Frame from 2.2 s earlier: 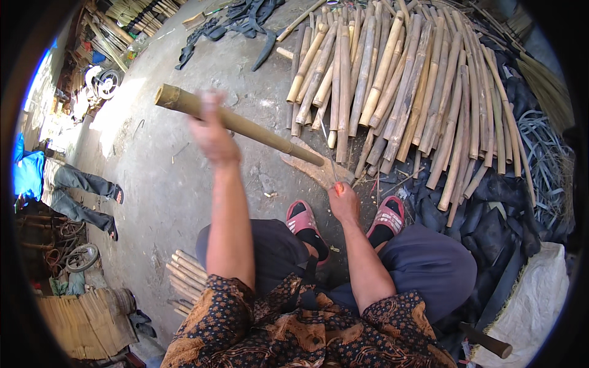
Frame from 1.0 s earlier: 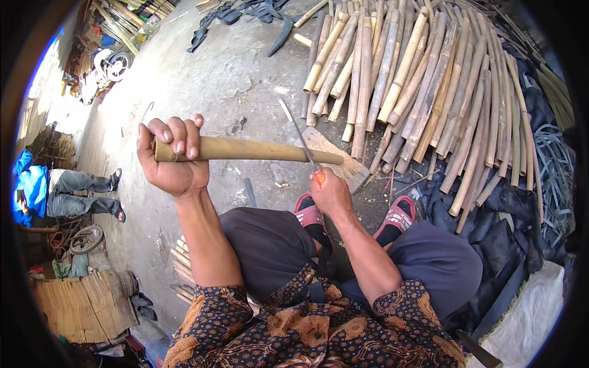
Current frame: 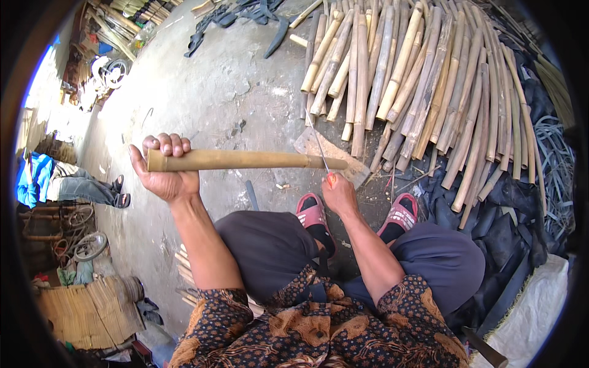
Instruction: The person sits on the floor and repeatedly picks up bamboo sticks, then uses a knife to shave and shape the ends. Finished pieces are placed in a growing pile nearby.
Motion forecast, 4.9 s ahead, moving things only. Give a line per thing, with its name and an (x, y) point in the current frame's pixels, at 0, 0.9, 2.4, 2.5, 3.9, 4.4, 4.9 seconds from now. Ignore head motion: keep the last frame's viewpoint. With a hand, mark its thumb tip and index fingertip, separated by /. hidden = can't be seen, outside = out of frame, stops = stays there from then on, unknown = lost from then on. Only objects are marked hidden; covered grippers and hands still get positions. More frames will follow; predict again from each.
thick greenish-tan bamboo stick: (248, 160) (246, 164) (241, 168) (242, 169) (241, 140) (209, 281) hidden
long knife with orange handle: (321, 152) (301, 154) (288, 153) (286, 152) (355, 175) (361, 171) (353, 178)
left hand: (128, 150)/(152, 147) (127, 151)/(153, 158) (129, 170)/(158, 159) (128, 170)/(157, 159) (257, 140)/(261, 141) (221, 281)/(215, 288) (224, 242)/(222, 243)
right hand: (317, 181)/(323, 181) (316, 186)/(321, 184) (312, 187)/(320, 187) (309, 189)/(316, 188) (359, 205)/(363, 205) (363, 198)/(369, 201) (353, 204)/(358, 205)

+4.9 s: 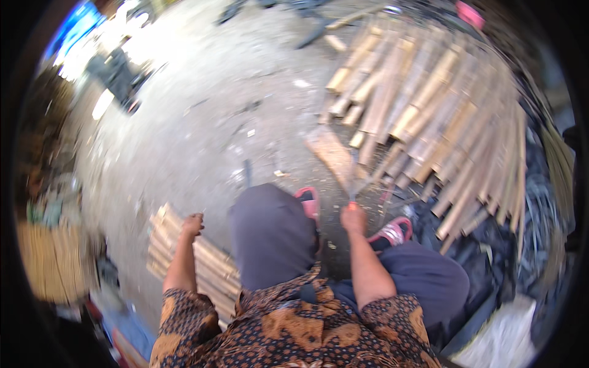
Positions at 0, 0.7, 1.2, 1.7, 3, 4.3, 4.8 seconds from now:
thin brown bamboo stick: hidden (474, 184) (470, 175) (458, 147) (275, 123) (269, 108) (279, 116)
long knife with orange handle: (352, 184) (346, 170) (342, 183) (345, 178) (349, 178) (347, 168) (332, 168)
left hand: (206, 216)/(203, 217) (446, 210)/(435, 209) (452, 231)/(446, 223) (427, 140)/(435, 127) (142, 83)/(168, 107) (157, 63)/(190, 75) (154, 68)/(189, 79)
right hand: (346, 209)/(350, 210) (338, 196)/(338, 193) (334, 204)/(335, 202) (335, 194)/(333, 201) (342, 195)/(346, 198) (342, 191)/(344, 198) (340, 196)/(342, 200)

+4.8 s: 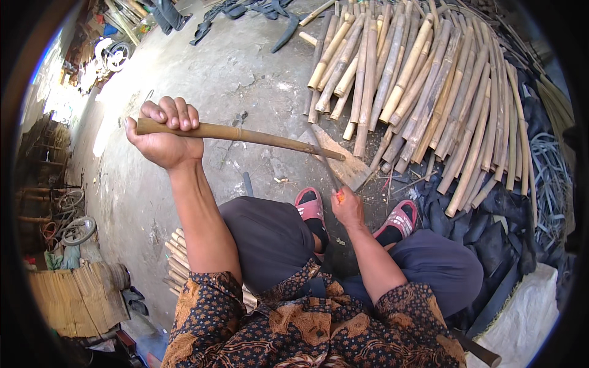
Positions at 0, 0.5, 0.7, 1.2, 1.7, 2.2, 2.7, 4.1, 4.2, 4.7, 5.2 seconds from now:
thin brown bamboo stick: (247, 136) (254, 136) (252, 136) (258, 135) (257, 138) (255, 141) (253, 148) (315, 113) (321, 115) (325, 113) (326, 132)
long knife with orange handle: (327, 166) (339, 164) (341, 170) (320, 162) (351, 177) (345, 182) (334, 166) (341, 93) (322, 98) (329, 98) (320, 101)
left hand: (127, 119)/(160, 121) (124, 126)/(160, 116) (123, 122)/(160, 114) (125, 119)/(162, 112) (120, 126)/(158, 114) (129, 124)/(149, 125) (117, 142)/(145, 128) (255, 65)/(288, 74) (259, 65)/(290, 75) (272, 64)/(299, 73) (234, 42)/(285, 61)
right hand: (339, 192)/(343, 195) (338, 193)/(342, 197) (342, 195)/(345, 200) (338, 194)/(341, 197) (346, 197)/(350, 202) (344, 197)/(346, 201) (343, 200)/(346, 203) (332, 153)/(340, 152) (329, 149)/(337, 152) (335, 150)/(341, 155) (332, 159)/(341, 162)

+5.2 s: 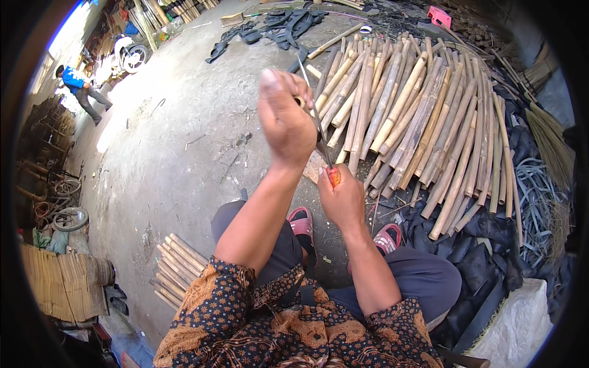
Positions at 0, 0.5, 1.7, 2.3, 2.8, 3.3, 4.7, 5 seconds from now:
thin brown bamboo stick: (318, 138) (291, 138) (290, 154) (268, 151) (273, 156) (281, 155) (278, 140) (271, 123)
long knife with orange handle: (318, 124) (308, 118) (317, 164) (273, 132) (297, 146) (271, 140) (301, 150) (330, 180)
left hand: (266, 70)/(295, 88) (225, 81)/(259, 92) (216, 83)/(258, 94) (182, 108)/(224, 114) (158, 146)/(216, 141) (166, 130)/(220, 141) (169, 108)/(224, 118) (258, 96)/(241, 85)
right hand: (323, 172)/(331, 177) (306, 179)/(310, 188) (312, 186)/(322, 189) (284, 192)/(292, 192) (297, 185)/(305, 192) (294, 191)/(302, 193) (304, 188)/(311, 192) (326, 201)/(331, 204)

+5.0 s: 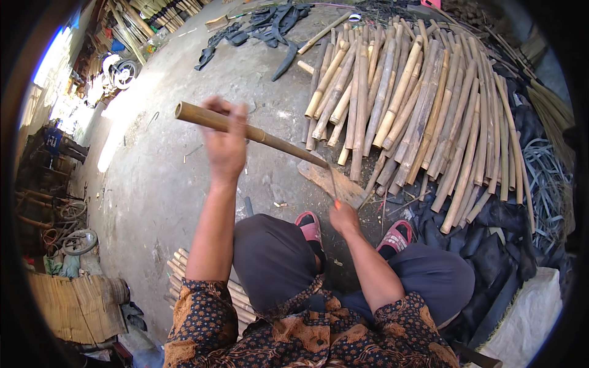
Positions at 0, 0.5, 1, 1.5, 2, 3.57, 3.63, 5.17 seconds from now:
thin brown bamboo stick: (260, 136) (207, 169) (204, 301) hidden hidden hidden hidden hidden
wide pale bamboo stick: (472, 164) (472, 164) (472, 164) (472, 164) (472, 164) (472, 164) (472, 164) (378, 155)
long knife with orange handle: (333, 182) (346, 195) (346, 203) (345, 212) (333, 202) (330, 189) (330, 187) (392, 138)
left hand: (242, 110)/(223, 99) (219, 166)/(222, 171) (218, 304)/(213, 309) (214, 234)/(216, 238) (396, 159)/(393, 162) (440, 232)/(443, 230) (439, 232)/(442, 231) (359, 145)/(332, 111)
right hand: (331, 204)/(337, 207) (349, 220)/(355, 224) (352, 216)/(357, 220) (343, 231)/(348, 232) (333, 227)/(336, 229) (318, 219)/(324, 211) (319, 217)/(326, 209) (381, 181)/(381, 186)

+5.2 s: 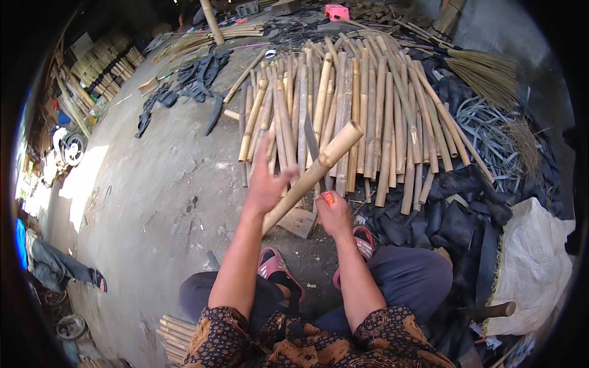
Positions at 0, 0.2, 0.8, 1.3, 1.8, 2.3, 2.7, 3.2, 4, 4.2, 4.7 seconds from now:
wide pale bamboo stick: (311, 177) (271, 184) (217, 187) (224, 212) (229, 211) (228, 214) (227, 213) (228, 214) (229, 209) stops
long knife with orange handle: (317, 156) (291, 202) (291, 157) (215, 200) (216, 196) (226, 188) (231, 189) (205, 189) (230, 186) (222, 182) (220, 185)
left hand: (284, 173)/(255, 150) (310, 151)/(290, 131) (142, 179)/(148, 168) (176, 227)/(161, 207) (181, 233)/(164, 206) (186, 233)/(164, 210) (195, 236)/(170, 205) (196, 235)/(168, 210) (190, 238)/(168, 208) (192, 234)/(170, 205) (183, 236)/(170, 202)
right hand: (318, 198)/(320, 202) (282, 210)/(285, 213) (296, 198)/(298, 203) (235, 244)/(243, 242) (241, 243)/(250, 240) (242, 234)/(254, 232) (249, 233)/(259, 234) (238, 242)/(249, 240) (248, 229)/(258, 231) (244, 234)/(256, 235) (251, 236)/(259, 237)

